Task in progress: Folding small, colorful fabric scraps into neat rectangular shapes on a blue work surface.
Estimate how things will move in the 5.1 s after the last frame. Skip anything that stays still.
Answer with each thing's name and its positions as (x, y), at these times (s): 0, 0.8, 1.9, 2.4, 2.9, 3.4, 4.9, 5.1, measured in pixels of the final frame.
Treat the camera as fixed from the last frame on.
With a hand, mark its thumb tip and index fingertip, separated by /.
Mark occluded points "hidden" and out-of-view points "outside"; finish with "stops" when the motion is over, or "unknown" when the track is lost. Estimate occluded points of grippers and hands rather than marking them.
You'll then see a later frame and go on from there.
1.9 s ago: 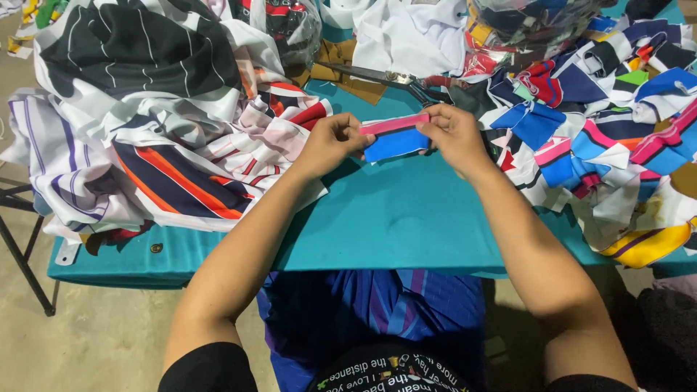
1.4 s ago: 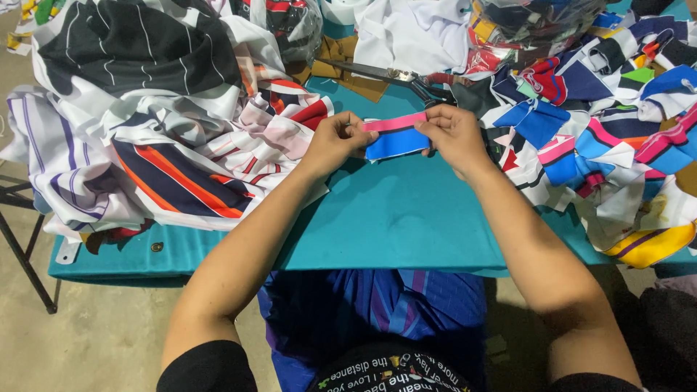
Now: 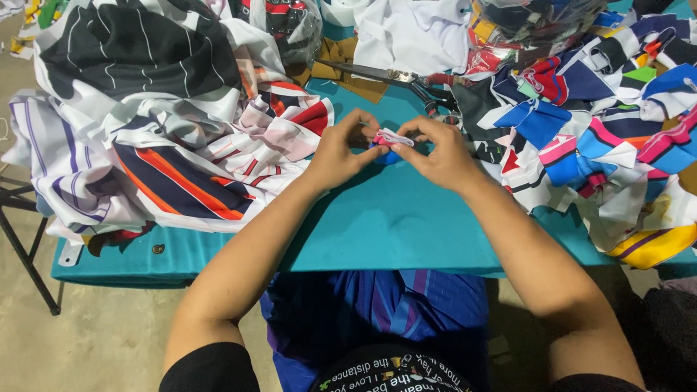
left hand: (388, 150)/(381, 129) (383, 143)/(382, 138) (368, 130)/(362, 127) (365, 126)/(361, 128) (377, 140)/(378, 137) (382, 156)/(386, 137) (380, 141)/(381, 132) (375, 139)/(381, 127)
right hand: (394, 146)/(396, 137) (392, 142)/(398, 145) (412, 124)/(408, 124) (411, 127)/(409, 125) (410, 129)/(406, 131) (397, 145)/(398, 145) (405, 142)/(389, 138) (407, 141)/(387, 136)

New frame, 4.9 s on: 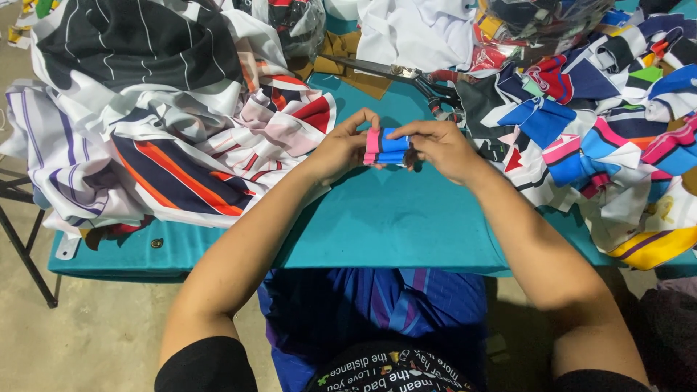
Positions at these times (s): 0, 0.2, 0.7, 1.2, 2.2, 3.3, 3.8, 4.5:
pink and blue striped fabric piece: (387, 147) (386, 148) (393, 144) (394, 137) (383, 124) (393, 145) (392, 134) (393, 146)
left hand: (382, 138)/(383, 130) (378, 137)/(384, 124) (380, 144)/(385, 126) (384, 140)/(387, 134) (380, 130)/(378, 118) (392, 146)/(392, 136) (398, 150)/(392, 130) (395, 153)/(392, 150)
right hand: (408, 140)/(392, 135) (410, 139)/(390, 134) (397, 146)/(392, 131) (395, 150)/(397, 132) (417, 119)/(403, 116) (398, 147)/(397, 134) (402, 141)/(404, 129) (401, 151)/(396, 143)

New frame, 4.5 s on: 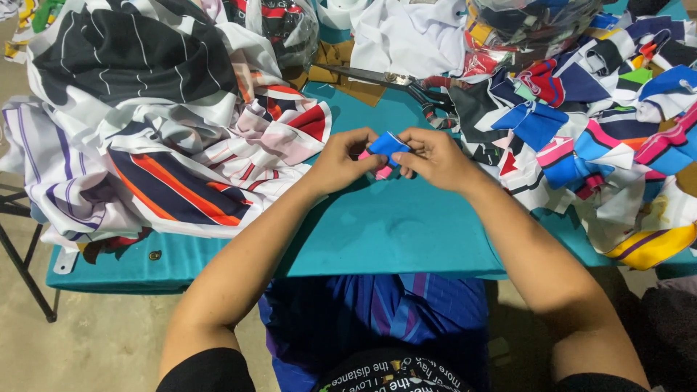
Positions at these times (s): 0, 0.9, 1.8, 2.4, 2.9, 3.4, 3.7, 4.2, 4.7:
blue and white fabric strip: (533, 124) (533, 124) (533, 124) (533, 124) (533, 124) (534, 124) (531, 123) (460, 125) (399, 160)
left hand: (388, 158)/(385, 155) (383, 160)/(384, 163) (461, 142)/(459, 136) (499, 151)/(505, 130) (519, 147)/(526, 138) (519, 145)/(518, 140) (523, 144)/(527, 142) (427, 111)/(423, 117) (355, 110)/(347, 124)
right hand: (394, 156)/(388, 148) (566, 14)/(559, 30) (530, 164)/(525, 151) (554, 182)/(544, 157) (545, 164)/(534, 157) (523, 162)/(531, 165) (518, 167)/(524, 171) (510, 170)/(515, 169) (464, 194)/(461, 164)

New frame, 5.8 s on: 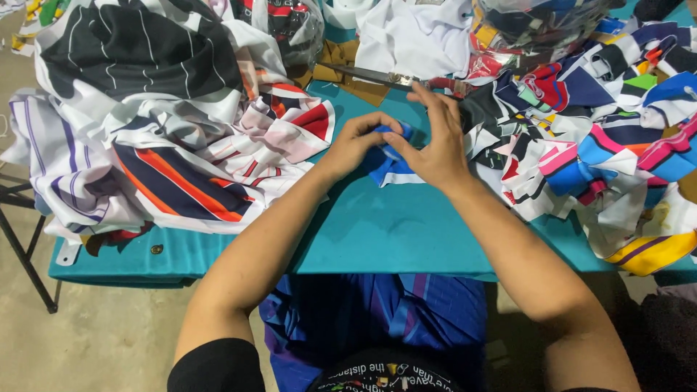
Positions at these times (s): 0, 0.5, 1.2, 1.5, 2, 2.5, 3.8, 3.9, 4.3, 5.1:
blue and white fabric strip: (390, 161) (383, 170) (396, 160) (389, 144) (392, 153) (406, 147) (400, 140) (397, 134) (401, 152) (415, 147)
left hand: (389, 133)/(400, 131) (386, 153)/(390, 161) (392, 127)/(392, 124) (372, 112)/(378, 99) (384, 116)/(389, 110) (399, 137)/(400, 105) (386, 134)/(383, 129) (376, 129)/(367, 130) (397, 143)/(397, 129) (419, 155)/(399, 153)
right hand: (387, 132)/(414, 86) (380, 154)/(410, 86) (433, 118)/(416, 75) (400, 127)/(405, 115) (386, 138)/(389, 123) (410, 115)/(414, 113) (401, 125)/(404, 103) (413, 112)/(419, 92) (434, 104)/(441, 81) (441, 109)/(427, 102)

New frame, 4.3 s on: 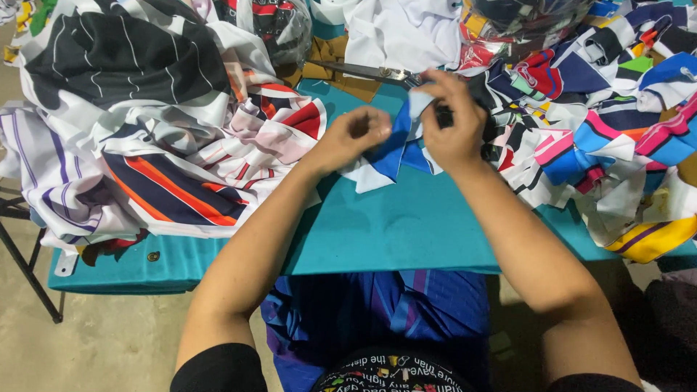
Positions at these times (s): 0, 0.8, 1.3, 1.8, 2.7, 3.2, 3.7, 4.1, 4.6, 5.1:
blue and white fabric strip: (394, 147) (408, 142) (393, 142) (389, 149) (377, 149) (378, 141) (390, 149) (366, 133) (365, 114) (372, 107)
left hand: (390, 138)/(389, 124) (411, 150)/(392, 149) (392, 127)/(384, 91) (385, 120)/(393, 103) (375, 113)/(377, 113) (371, 108)/(378, 99) (383, 131)/(396, 117) (309, 83)/(317, 70) (285, 76)/(291, 63) (291, 79)/(297, 63)
right hand: (426, 97)/(431, 73) (433, 102)/(418, 95) (415, 110)/(402, 104) (397, 116)/(406, 91) (380, 146)/(387, 109) (378, 156)/(378, 122) (379, 148)/(382, 156) (381, 146)/(374, 151) (398, 129)/(388, 129) (420, 114)/(406, 112)

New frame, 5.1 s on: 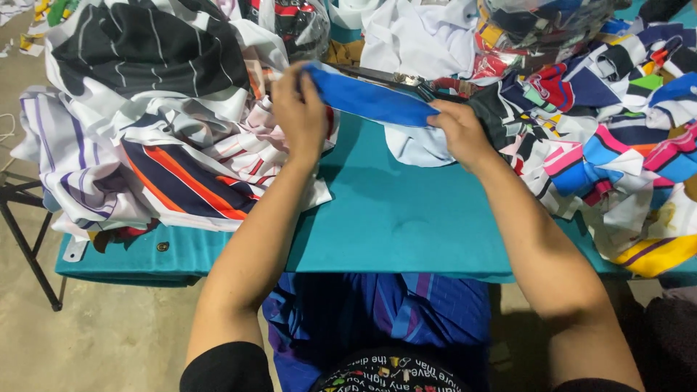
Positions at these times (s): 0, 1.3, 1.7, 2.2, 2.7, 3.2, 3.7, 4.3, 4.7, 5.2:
blue and white fabric strip: (383, 109) (406, 136) (407, 133) (413, 125) (412, 113) (405, 132) (399, 131) (410, 138) (409, 136) (397, 128)
left hand: (306, 77)/(313, 62) (370, 133)/(377, 124) (378, 138)/(383, 124) (385, 132)/(387, 125) (370, 102)/(359, 108) (388, 123)/(389, 87) (408, 142)/(415, 102) (392, 120)/(388, 131) (379, 113)/(375, 129) (360, 106)/(360, 119)
right hand: (430, 118)/(416, 116) (427, 124)/(417, 107) (418, 136)/(415, 111) (439, 109)/(428, 102) (457, 98)/(451, 105) (425, 129)/(423, 141) (412, 139)/(414, 141) (410, 135)/(409, 132) (425, 123)/(422, 129) (424, 131)/(417, 131)

